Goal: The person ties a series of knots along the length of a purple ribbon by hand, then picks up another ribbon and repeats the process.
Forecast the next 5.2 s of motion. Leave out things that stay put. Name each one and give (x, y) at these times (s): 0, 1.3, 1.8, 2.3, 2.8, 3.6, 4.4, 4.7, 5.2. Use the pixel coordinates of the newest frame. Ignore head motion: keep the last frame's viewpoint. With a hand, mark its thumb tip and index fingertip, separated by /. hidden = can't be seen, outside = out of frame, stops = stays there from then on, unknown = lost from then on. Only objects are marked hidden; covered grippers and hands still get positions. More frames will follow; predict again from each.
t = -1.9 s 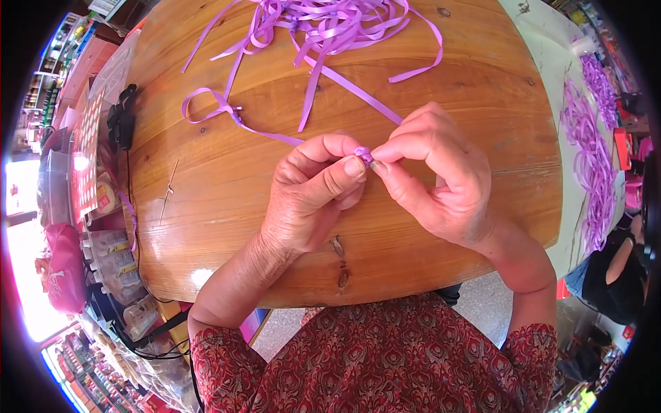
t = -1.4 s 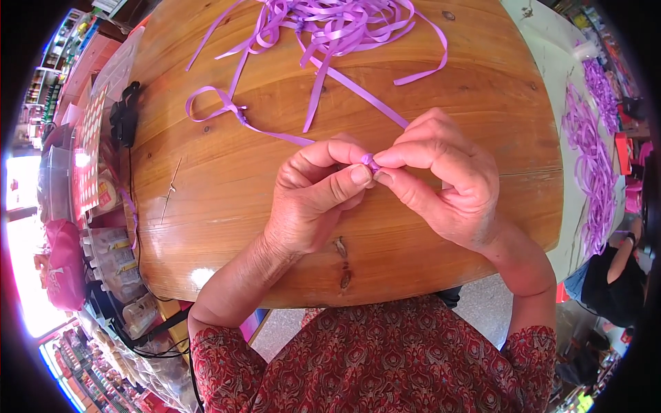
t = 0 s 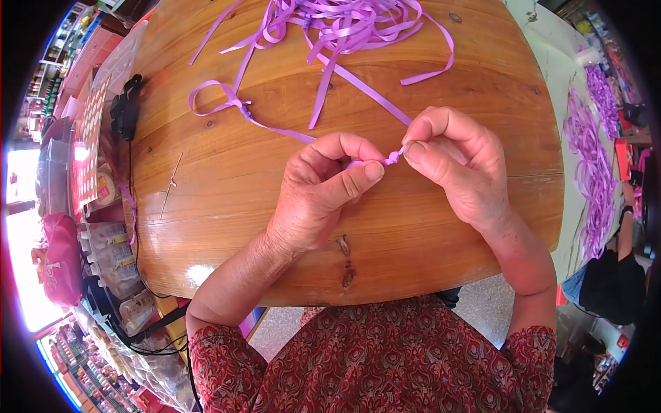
purple ribbon with clasp ends: (287, 133) (326, 138) (324, 129) (387, 141) (374, 179) (380, 113) (393, 143) (411, 171) (361, 192)
left hand: (377, 167)/(375, 157) (255, 100)/(255, 81) (247, 117)/(252, 104) (366, 192)/(381, 173) (341, 191)/(342, 183) (157, 157)/(163, 153) (154, 142)/(174, 131) (211, 150)/(225, 135) (328, 212)/(345, 198)
right hand: (415, 157)/(410, 141) (453, 91)/(451, 76) (434, 107)/(427, 86) (388, 196)/(373, 171) (417, 178)/(410, 170) (598, 148)/(595, 135) (595, 139)/(590, 116) (602, 133)/(598, 102) (398, 198)/(377, 141)

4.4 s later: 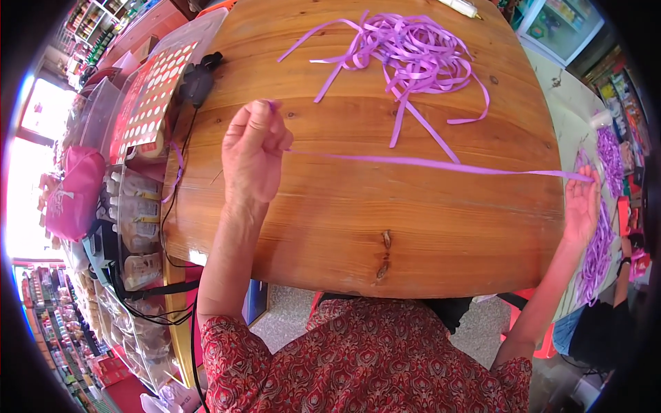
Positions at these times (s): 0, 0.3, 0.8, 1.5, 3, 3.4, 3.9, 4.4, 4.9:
purple ribbon with clasp ends: (439, 165) (452, 184) (425, 183) (418, 184) (388, 195) (416, 192) (402, 200) (417, 193) (426, 188)
left hand: (260, 105)/(276, 103) (321, 125)/(332, 119) (401, 192)/(406, 190) (410, 224)/(413, 226) (397, 206)/(403, 194) (393, 201)/(399, 189) (401, 216)/(407, 185) (404, 219)/(414, 203) (403, 227)/(408, 210)
right hand: (594, 189)/(592, 169) (597, 178)/(596, 154) (449, 189)/(443, 149) (415, 236)/(414, 207) (425, 205)/(418, 166) (430, 208)/(434, 173) (424, 202)/(420, 161) (417, 211)/(410, 173) (417, 221)/(420, 221)

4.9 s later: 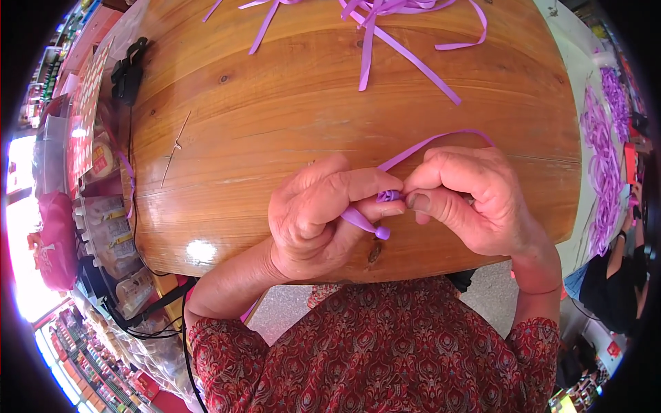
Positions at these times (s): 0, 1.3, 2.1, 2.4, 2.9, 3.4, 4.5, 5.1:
purple ribbon with clasp ends: (418, 147) (395, 158) (414, 176) (395, 153) (382, 177) (430, 136) (426, 145) (377, 187)
left hand: (392, 206)/(395, 184) (375, 187)/(382, 166) (370, 186)/(374, 175) (379, 192)/(378, 184) (393, 201)/(392, 159) (397, 196)/(401, 163) (381, 174)/(380, 156) (367, 161)/(368, 142)
right hand: (411, 198)/(415, 197) (403, 190)/(400, 183) (396, 194)/(391, 169) (396, 203)/(390, 171) (405, 186)/(402, 151) (409, 176)/(400, 140) (404, 183)/(395, 151) (397, 179)/(394, 135)

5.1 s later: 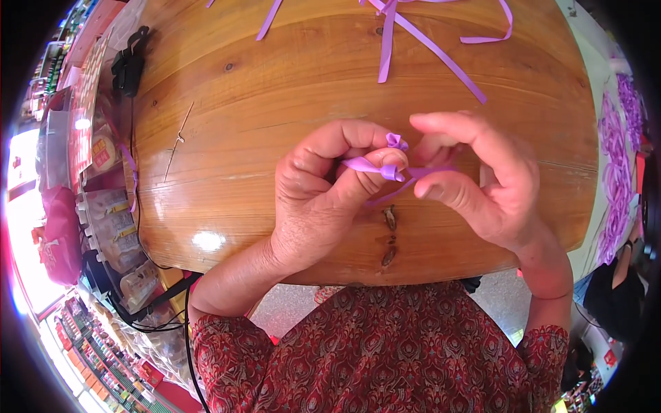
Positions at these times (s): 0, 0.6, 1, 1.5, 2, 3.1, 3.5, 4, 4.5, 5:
purple ribbon with clasp ends: (398, 191) (389, 203) (464, 141) (447, 165) (429, 182) (451, 190) (457, 162) (448, 177) (409, 132) (439, 138)
left hand: (388, 162)/(389, 140) (402, 168)/(411, 153) (408, 171)/(415, 148) (412, 176)/(420, 152) (423, 193)/(432, 165) (374, 136)/(370, 97) (252, 67)/(270, 23) (105, 106)/(130, 70) (231, 86)/(226, 43) (421, 184)/(408, 106)
right hand: (420, 183)/(418, 133) (420, 184)/(412, 136) (413, 197)/(411, 155) (411, 209)/(395, 183) (426, 200)/(423, 171) (489, 194)/(473, 167) unknown

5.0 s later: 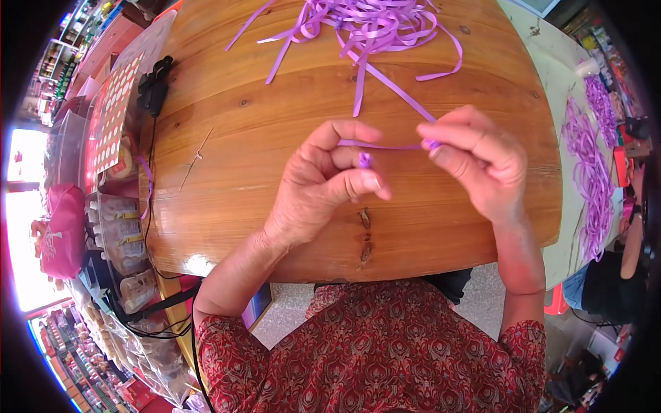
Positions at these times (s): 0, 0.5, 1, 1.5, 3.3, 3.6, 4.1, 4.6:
purple ribbon with clasp ends: (387, 147) (357, 136) (369, 136) (364, 132) (375, 127) stops
left hand: (375, 176)/(368, 129) (392, 236)/(382, 120) (385, 199)/(392, 175) (386, 197)/(393, 187) (382, 197)/(389, 186) (389, 212)/(391, 205) (393, 225)/(386, 224) (388, 233)/(382, 231)
right hand: (437, 149)/(426, 121) (400, 213)/(388, 183) (401, 195)/(399, 174) (401, 202)/(395, 165) (395, 208)/(390, 160) (393, 219)/(387, 181) (390, 224)/(390, 203) (389, 218)/(396, 207)

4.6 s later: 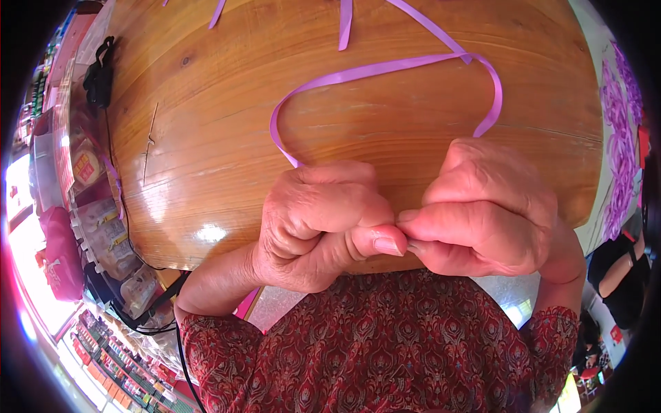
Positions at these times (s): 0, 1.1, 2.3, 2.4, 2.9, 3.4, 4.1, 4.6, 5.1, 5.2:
purple ribbon with clasp ends: (377, 69) (375, 47) (368, 50) (366, 50) (365, 50) (366, 51) (367, 53) (375, 51) stops
left hand: (402, 251)/(392, 242) (386, 196)/(396, 163) (394, 195)/(405, 164) (393, 194)/(403, 162) (395, 194)/(403, 167) (406, 210)/(407, 190) (403, 224)/(402, 199) (413, 226)/(414, 211) (403, 202)/(410, 192) (405, 205)/(413, 191)
right hand: (404, 217)/(416, 216) (439, 177)/(438, 134) (433, 175)/(429, 154) (434, 176)/(432, 155) (424, 180)/(423, 160) (425, 195)/(420, 159) (425, 218)/(420, 192) (425, 222)/(418, 182) (424, 201)/(421, 164) (426, 202)/(424, 169)

